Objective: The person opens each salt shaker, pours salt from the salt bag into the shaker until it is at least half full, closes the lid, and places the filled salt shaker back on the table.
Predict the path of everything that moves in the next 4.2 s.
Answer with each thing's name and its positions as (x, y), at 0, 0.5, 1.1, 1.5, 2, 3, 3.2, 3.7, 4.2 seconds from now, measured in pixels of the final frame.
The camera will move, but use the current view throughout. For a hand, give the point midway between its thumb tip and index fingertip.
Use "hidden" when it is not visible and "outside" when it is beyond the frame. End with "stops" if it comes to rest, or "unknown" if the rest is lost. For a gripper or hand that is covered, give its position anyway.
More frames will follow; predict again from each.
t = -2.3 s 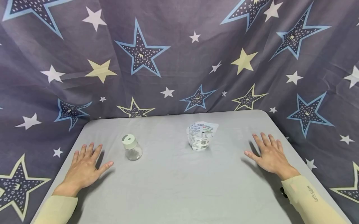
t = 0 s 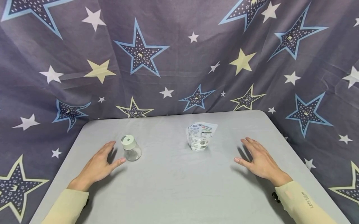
left hand: (116, 149) (117, 148) (120, 147) (122, 147) (125, 147) (128, 149) (129, 150) (130, 150) (133, 151)

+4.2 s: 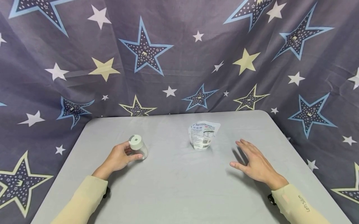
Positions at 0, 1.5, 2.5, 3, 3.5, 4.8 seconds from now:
glass salt shaker with pale green lid: (138, 147) (147, 152) (153, 156) (156, 158) (159, 160) hidden
left hand: (136, 149) (145, 155) (151, 159) (154, 161) (157, 163) unknown

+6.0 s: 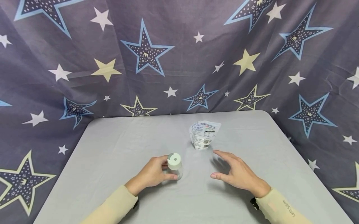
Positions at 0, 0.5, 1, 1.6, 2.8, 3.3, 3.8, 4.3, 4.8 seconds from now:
glass salt shaker with pale green lid: (175, 166) (179, 166) (181, 168) (181, 168) (187, 170) (188, 171) (190, 170) stops
left hand: (173, 168) (176, 168) (178, 170) (179, 170) (185, 176) stops
right hand: (207, 162) (204, 162) (199, 164) (190, 165) (183, 166) (180, 167) (182, 167) (185, 165) (186, 166)

